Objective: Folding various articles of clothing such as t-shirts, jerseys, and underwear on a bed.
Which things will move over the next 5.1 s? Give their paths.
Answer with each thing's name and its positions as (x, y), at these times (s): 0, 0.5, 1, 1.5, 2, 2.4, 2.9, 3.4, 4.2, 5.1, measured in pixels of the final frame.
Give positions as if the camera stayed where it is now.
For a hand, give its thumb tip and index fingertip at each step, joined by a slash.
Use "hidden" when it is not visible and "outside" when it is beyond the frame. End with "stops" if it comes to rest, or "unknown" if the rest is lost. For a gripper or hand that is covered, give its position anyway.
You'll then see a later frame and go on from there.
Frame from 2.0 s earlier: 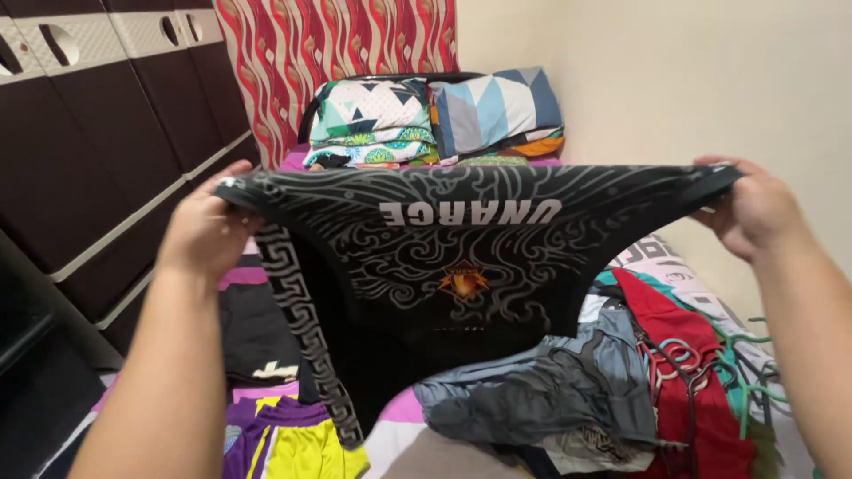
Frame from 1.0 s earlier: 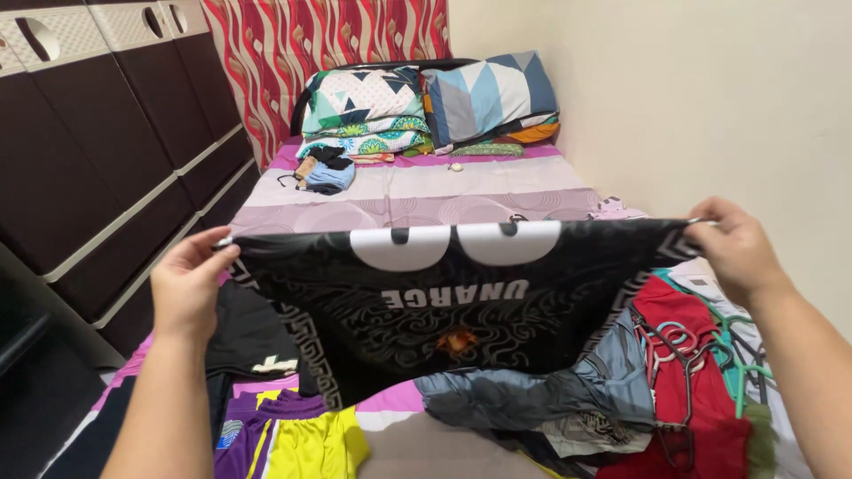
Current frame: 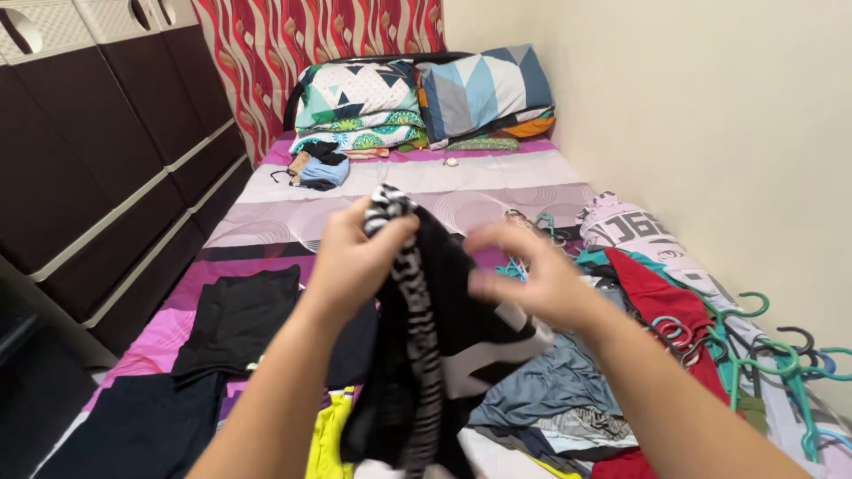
black printed jersey: (433, 339) (391, 325) (422, 312) (315, 333) (213, 254) (237, 298) (222, 298) (226, 264) (411, 296) (370, 247)
left hand: (414, 224)/(414, 223) (306, 210)/(314, 215) (291, 265)/(291, 265) (203, 263)/(201, 265) (139, 299)/(137, 299) (195, 364)/(173, 362) (195, 341)/(188, 346) (219, 143)/(208, 150) (371, 110)/(359, 119) (92, 79)/(83, 83)
right hand: (479, 285)/(471, 251) (528, 293)/(517, 294) (543, 207)/(546, 222) (358, 222)/(355, 220) (271, 278)/(264, 271) (302, 384)/(298, 379) (310, 371)/(304, 372) (261, 367)/(292, 338) (409, 220)/(414, 219) (601, 197)/(608, 188)

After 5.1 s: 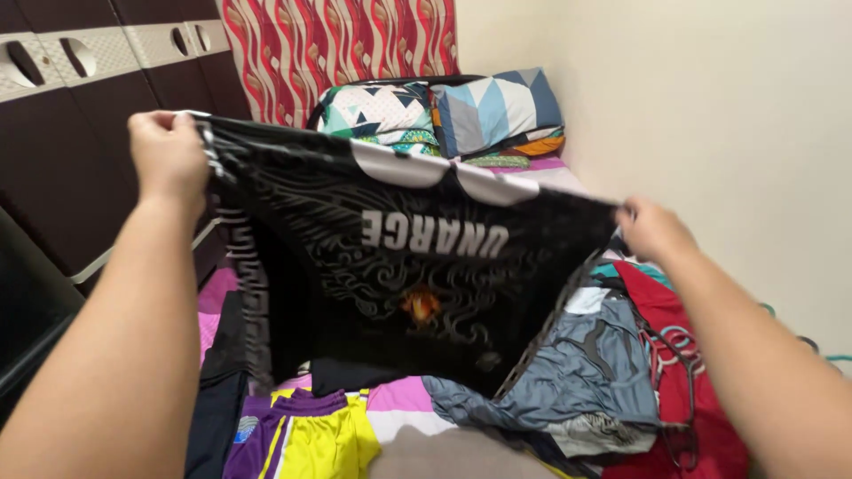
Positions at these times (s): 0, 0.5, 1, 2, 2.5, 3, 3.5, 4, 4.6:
black printed jersey: (406, 259) (411, 256) (414, 314) (418, 294) (429, 316) (391, 321) (362, 352) (311, 347) (275, 326)
left hand: (186, 116)/(177, 118) (175, 166)/(180, 148) (213, 234)/(214, 225) (202, 214)/(195, 207) (202, 242)/(205, 245) (364, 249)/(379, 242) (315, 257)/(321, 254) (199, 265)/(203, 258) (199, 360)/(199, 357)
right hand: (616, 217)/(622, 209) (636, 171)/(632, 161) (603, 247)/(593, 243) (612, 218)/(608, 213) (624, 217)/(625, 220) (398, 249)/(390, 245) (397, 348)/(398, 341) (349, 258)/(342, 249) (308, 326)/(308, 323)

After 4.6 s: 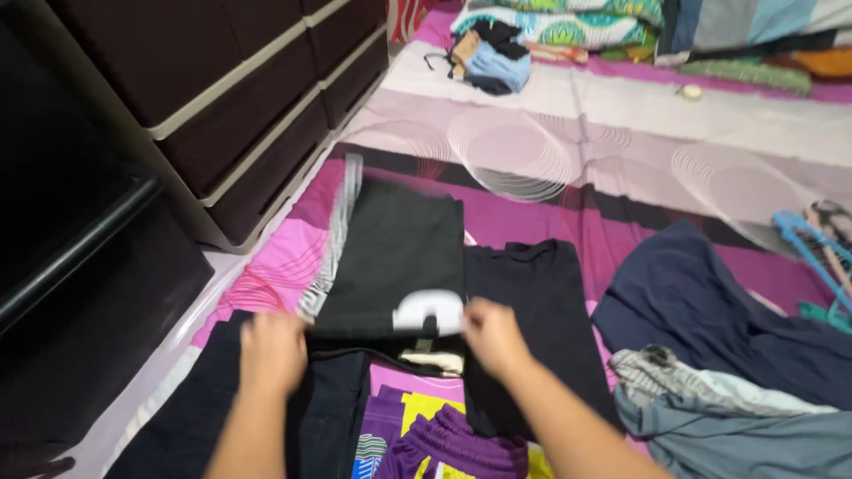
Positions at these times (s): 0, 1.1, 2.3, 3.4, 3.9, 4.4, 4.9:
black printed jersey: (393, 263) (461, 405) stops
gray-blue tank top: (745, 439) (745, 439) outside outside outside outside outside
left hand: (298, 324)/(299, 317) outside outside outside outside outside outside
right hand: (464, 314)/(463, 308) outside outside outside outside outside outside

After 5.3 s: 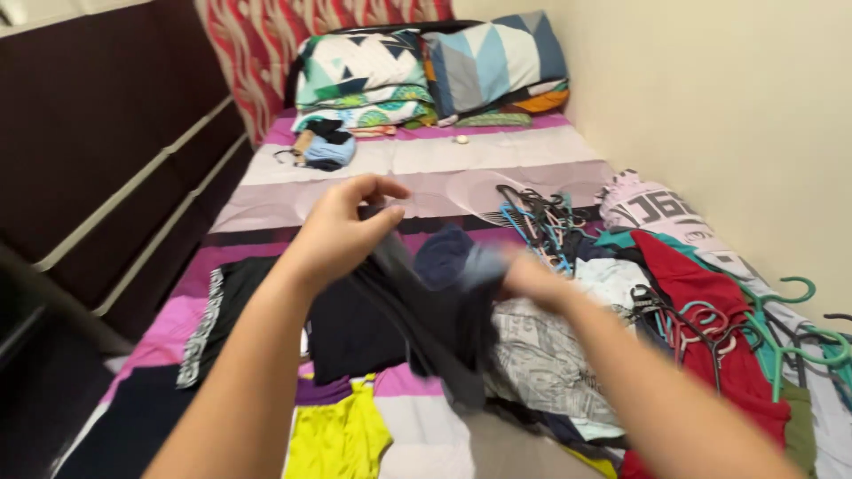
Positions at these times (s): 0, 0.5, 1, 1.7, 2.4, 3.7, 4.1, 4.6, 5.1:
gray-blue tank top: (439, 319) (469, 329) (452, 394) (428, 411) (472, 393) (414, 386) (458, 356) (464, 320) (476, 365)
left hand: (408, 216)/(410, 198) (420, 319)/(428, 323) (396, 349)/(429, 341) (374, 342)/(391, 367) (458, 402)/(431, 340) (355, 317)/(403, 307) (400, 277)/(453, 266) (325, 296)/(365, 298) (469, 326)/(465, 300)
right hand: (490, 281)/(481, 272) (542, 233)/(502, 241) (472, 433)/(466, 419) unknown

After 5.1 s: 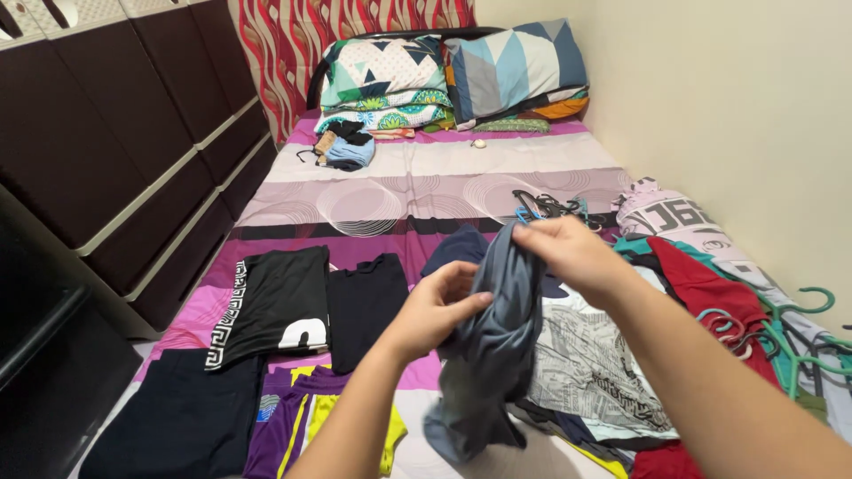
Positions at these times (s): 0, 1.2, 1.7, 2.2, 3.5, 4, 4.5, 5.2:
gray-blue tank top: (490, 339) (495, 265) (442, 294) (484, 209) (447, 274) (452, 264) (470, 391) (456, 370)
left hand: (484, 302)/(481, 279) (311, 163)/(327, 156) (216, 155)/(224, 143) (207, 73)/(205, 69) (216, 101)/(237, 101) (180, 292)/(204, 276) (271, 447)/(285, 447) (328, 359)/(318, 362)
right hand: (519, 234)/(505, 253) (653, 155)/(629, 157) (717, 231)/(728, 215) (836, 44)/(836, 33) (690, 81)/(664, 74) (791, 316)/(751, 299) outside/(703, 468) (568, 348)/(574, 347)

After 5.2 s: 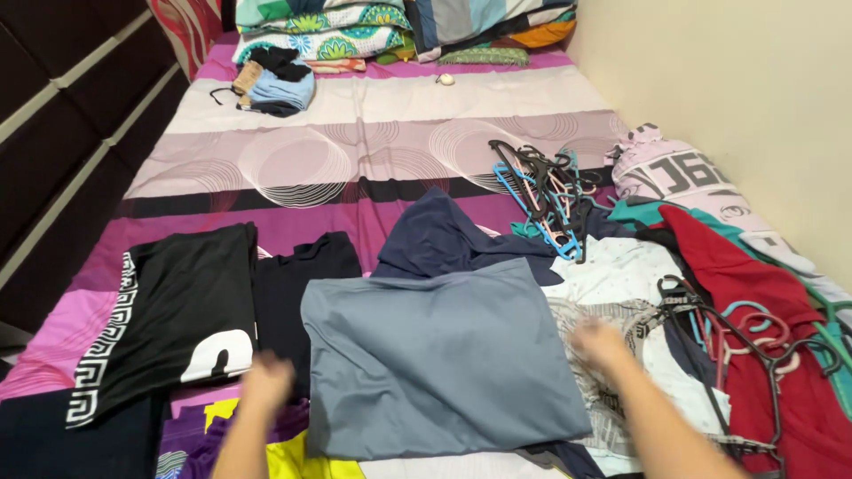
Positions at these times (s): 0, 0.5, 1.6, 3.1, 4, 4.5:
gray-blue tank top: (439, 362) (443, 359) (519, 219) (476, 328) (400, 371) (331, 325)
left hand: (287, 360)/(275, 363) (326, 431)/(316, 440) (84, 65)/(122, 56) (326, 199)/(355, 186) (232, 218)/(270, 203) (125, 267)/(142, 264)
right hand: (567, 335)/(572, 332) (574, 398)/(581, 401) outside (655, 211)/(626, 198) (554, 377)/(545, 358) (506, 292)/(526, 273)

